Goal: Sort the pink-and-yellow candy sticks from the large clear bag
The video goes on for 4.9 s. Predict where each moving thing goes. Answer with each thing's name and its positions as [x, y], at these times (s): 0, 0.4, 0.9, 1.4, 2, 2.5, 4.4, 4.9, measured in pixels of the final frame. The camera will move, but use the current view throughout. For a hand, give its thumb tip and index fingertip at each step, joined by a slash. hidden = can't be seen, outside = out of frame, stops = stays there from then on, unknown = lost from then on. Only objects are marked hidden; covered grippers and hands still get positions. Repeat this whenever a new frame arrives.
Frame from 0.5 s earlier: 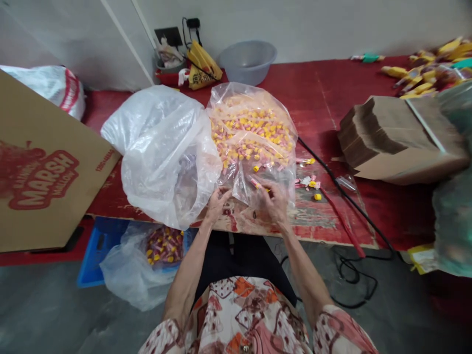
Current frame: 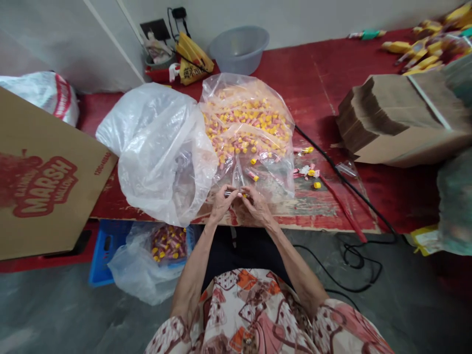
left hand: [239, 189]/[235, 192] [248, 197]/[255, 190] [248, 194]/[248, 193] [248, 196]/[251, 192] [252, 193]/[255, 190] [247, 186]/[247, 187] [243, 189]/[249, 190] [247, 191]/[251, 190]
right hand: [242, 196]/[238, 189] [266, 194]/[261, 187] [263, 193]/[256, 188] [263, 193]/[255, 189] [261, 193]/[256, 191] [262, 194]/[256, 192] unknown

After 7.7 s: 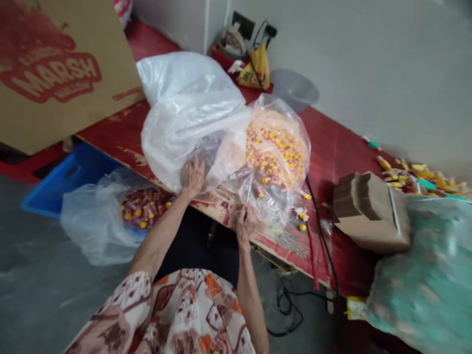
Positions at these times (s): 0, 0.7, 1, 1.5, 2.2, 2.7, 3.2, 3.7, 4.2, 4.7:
left hand: [202, 170]/[205, 162] [214, 188]/[220, 186] [213, 188]/[219, 186] [210, 185]/[215, 183] [238, 200]/[241, 202] [242, 201]/[252, 192] [242, 198]/[245, 192] [245, 203]/[248, 202] stops
right hand: [246, 207]/[239, 205] [266, 184]/[263, 182] unknown

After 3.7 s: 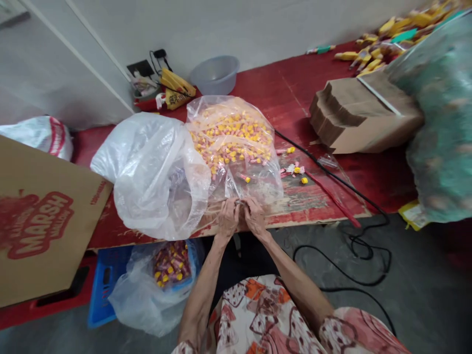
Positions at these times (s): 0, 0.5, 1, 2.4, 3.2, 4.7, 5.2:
pink-and-yellow candy stick: hidden hidden hidden hidden [256, 162] [242, 200] [243, 200]
left hand: [237, 205]/[239, 201] [238, 208]/[239, 203] [238, 204]/[241, 202] [240, 207]/[243, 202] [236, 211]/[238, 206] [233, 211]/[233, 201] [230, 212]/[232, 206]
right hand: [245, 206]/[237, 202] [244, 205]/[237, 203] [244, 205]/[237, 203] [246, 205]/[238, 204] [259, 165]/[254, 163] [244, 201]/[241, 196] [243, 200]/[241, 198]

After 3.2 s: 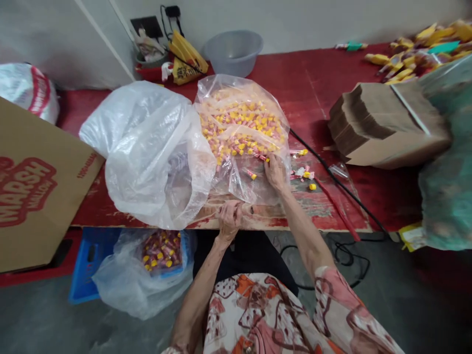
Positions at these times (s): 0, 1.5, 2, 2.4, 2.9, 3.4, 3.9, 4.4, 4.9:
pink-and-yellow candy stick: [263, 158] [245, 196] [245, 197] [232, 202] [238, 200] [233, 203] [235, 200] [233, 205] hidden
pink-and-yellow candy stick: hidden hidden hidden hidden hidden hidden [195, 212] [210, 222] hidden
left hand: [238, 207]/[240, 203] [234, 207]/[236, 197] [231, 207]/[234, 201] [212, 208]/[214, 202] [187, 185]/[185, 173] [189, 188]/[189, 180] [198, 197]/[196, 192] [223, 209]/[223, 203] [237, 205]/[235, 205]
right hand: [267, 162]/[262, 159] [247, 198]/[243, 192] [246, 197]/[244, 194] [233, 203]/[230, 202] [236, 203]/[234, 199] [234, 203]/[233, 201] [236, 199]/[235, 201] [239, 201]/[236, 205] [254, 200]/[246, 196]

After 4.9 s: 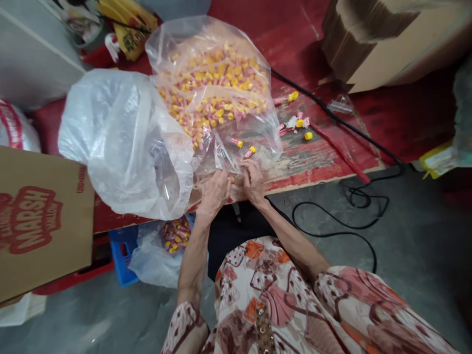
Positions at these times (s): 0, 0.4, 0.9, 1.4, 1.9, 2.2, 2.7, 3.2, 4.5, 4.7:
pink-and-yellow candy stick: hidden hidden hidden [229, 178] [232, 176] [234, 174] [238, 172] hidden [230, 176] [231, 176]
right hand: [243, 169]/[235, 167] [245, 169]/[237, 164] [243, 169]/[236, 163] [244, 167]/[236, 163] [243, 168]/[235, 164] [242, 169]/[234, 164] [242, 169]/[233, 166] [241, 170]/[233, 166] [246, 167]/[239, 158] [252, 157]/[245, 144]

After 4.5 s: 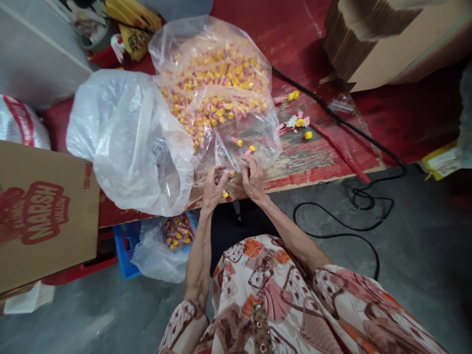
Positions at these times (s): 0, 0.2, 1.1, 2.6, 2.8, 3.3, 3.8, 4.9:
pink-and-yellow candy stick: [230, 174] [230, 174] hidden hidden hidden hidden [225, 159] [231, 159]
pink-and-yellow candy stick: [250, 150] [250, 151] [242, 156] [243, 156] [243, 155] [244, 154] [244, 155] [247, 152]
pink-and-yellow candy stick: [225, 194] [226, 193] [232, 186] [233, 190] [234, 186] [234, 179] [229, 177] hidden
left hand: [228, 171]/[226, 169] [225, 171]/[224, 170] [224, 167]/[225, 164] [225, 170]/[225, 166] [224, 165]/[224, 160] [221, 157]/[222, 155] [219, 162]/[222, 159] [225, 173]/[233, 163]
right hand: [246, 165]/[239, 157] [252, 156]/[245, 143] [247, 157]/[242, 153] [242, 155]/[242, 155] [243, 154]/[243, 154] [246, 154]/[244, 152] [245, 155]/[242, 153] [248, 152]/[247, 150]

